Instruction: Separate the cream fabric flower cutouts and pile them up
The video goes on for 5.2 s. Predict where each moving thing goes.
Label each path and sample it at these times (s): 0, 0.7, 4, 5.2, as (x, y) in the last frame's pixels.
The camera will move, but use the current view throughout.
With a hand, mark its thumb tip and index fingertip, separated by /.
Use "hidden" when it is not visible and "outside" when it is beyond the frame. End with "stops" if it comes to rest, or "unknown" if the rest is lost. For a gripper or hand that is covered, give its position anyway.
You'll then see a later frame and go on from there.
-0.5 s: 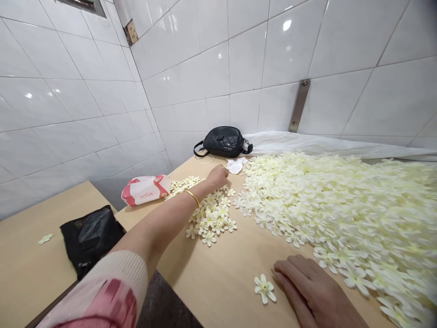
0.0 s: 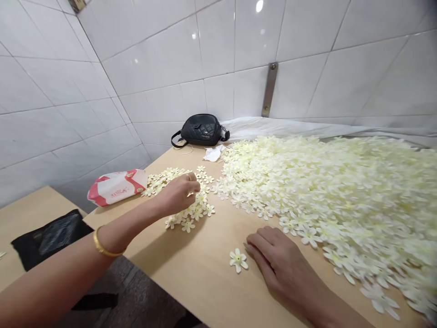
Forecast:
crumpled white tissue: (214, 153) (214, 153) (232, 133) (304, 242)
left hand: (194, 193)/(199, 197) (226, 208)/(229, 215) (233, 135)/(227, 134) (282, 255)/(291, 264)
right hand: (253, 245)/(252, 254) (261, 238)/(256, 245) (256, 262)/(253, 255) (364, 278)/(335, 254)

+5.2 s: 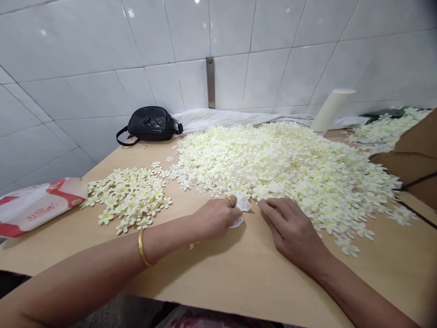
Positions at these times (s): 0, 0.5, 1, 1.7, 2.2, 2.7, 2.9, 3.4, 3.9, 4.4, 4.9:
crumpled white tissue: (240, 206) (234, 204) (227, 201) (190, 195) (204, 187) (224, 189) (215, 178) (201, 195) (179, 158) (170, 150) (164, 153)
right hand: (272, 216)/(257, 207) (247, 212)/(233, 204) (253, 199)/(239, 191) (239, 207)/(227, 202) (240, 193)/(233, 191) (239, 194)/(231, 192) (239, 194)/(231, 193) (233, 199)/(227, 198) (230, 204)/(224, 199) (226, 204)/(221, 203) (227, 204)/(223, 205)

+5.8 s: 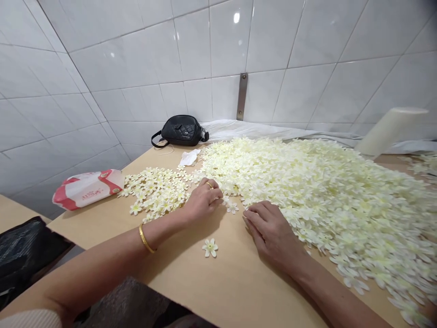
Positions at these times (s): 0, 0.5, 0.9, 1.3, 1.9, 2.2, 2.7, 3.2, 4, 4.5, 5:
left hand: (221, 197)/(222, 201) (253, 169)/(251, 174) (268, 150)/(268, 148) (245, 174)/(247, 177) (297, 164)/(296, 170) (317, 152)/(310, 158) (228, 165)/(224, 172) (214, 195)/(213, 201) (219, 185)/(219, 186) (221, 203)/(224, 208) (227, 212)/(231, 214)
right hand: (251, 220)/(244, 222) (251, 225)/(249, 229) (253, 225)/(250, 231) (247, 227)/(245, 232) (252, 228)/(247, 225) (253, 228)/(248, 225) (249, 226)/(245, 232) (248, 218)/(244, 222) stops

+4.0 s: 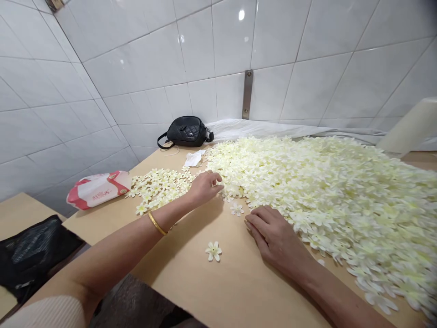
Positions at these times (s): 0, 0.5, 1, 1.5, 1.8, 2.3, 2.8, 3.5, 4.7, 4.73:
pale fabric flower cutout: (236, 209) (236, 209) (239, 208) (230, 202) hidden hidden hidden hidden hidden hidden
left hand: (221, 187)/(221, 188) (223, 206)/(226, 211) (229, 215)/(234, 218) (224, 196)/(229, 197) (198, 238)/(205, 235) (215, 301)/(238, 281) (221, 289)/(244, 291) (240, 305)/(252, 287) (239, 289)/(252, 291) (239, 289)/(256, 288)
right hand: (251, 223)/(247, 228) (250, 223)/(245, 227) (249, 223)/(245, 228) (250, 224)/(246, 229) (249, 226)/(248, 229) (263, 232)/(257, 231) (240, 292)/(229, 271) (233, 306)/(236, 260) (245, 278)/(234, 264) (252, 277)/(237, 262)

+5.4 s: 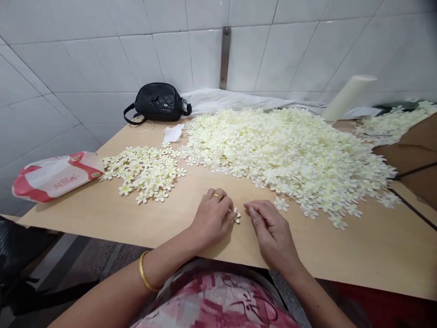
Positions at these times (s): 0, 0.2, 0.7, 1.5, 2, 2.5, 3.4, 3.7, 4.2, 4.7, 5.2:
cream fabric flower with yellow center: (236, 215) (236, 215) (236, 215) (236, 215) (241, 185) (231, 171) (229, 177) (231, 177) (232, 175) (231, 176) (224, 169)
left hand: (235, 212)/(233, 213) (238, 223)/(237, 223) (229, 192)/(229, 199) (230, 173)/(226, 183) (236, 174)/(237, 184) (230, 168)/(229, 172) (228, 168)/(229, 166) (228, 167)/(231, 171) (232, 172)/(228, 174) (230, 174)/(226, 175) (225, 168)/(220, 169)
right hand: (251, 212)/(244, 210) (249, 213)/(241, 212) (237, 224)/(234, 225) (242, 209)/(240, 209) (233, 186)/(236, 188) (228, 171)/(229, 177) (236, 176)/(224, 166) (233, 175)/(230, 181) (232, 169)/(236, 181) (230, 173)/(230, 175) (231, 180)/(220, 167)

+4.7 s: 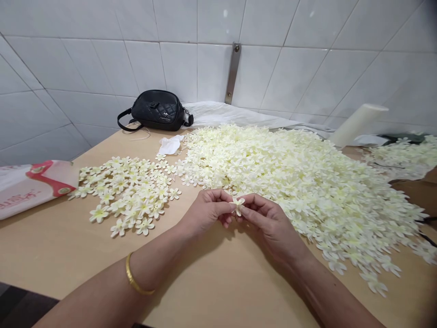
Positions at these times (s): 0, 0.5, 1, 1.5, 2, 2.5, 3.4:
cream fabric flower with yellow center: (237, 205) (229, 196) (232, 195) (236, 203) (241, 206) (242, 208) (238, 200)
left hand: (239, 208)/(234, 209) (234, 201)/(227, 201) (232, 195)/(227, 191) (237, 203)/(234, 190) (243, 206)/(241, 203) (250, 213)/(242, 213) (239, 199)/(235, 207)
right hand: (240, 208)/(238, 209) (240, 216)/(227, 199) (246, 206)/(235, 192) (242, 209)/(229, 200) (247, 202)/(254, 223) (244, 196)/(247, 224) (241, 199)/(239, 223)

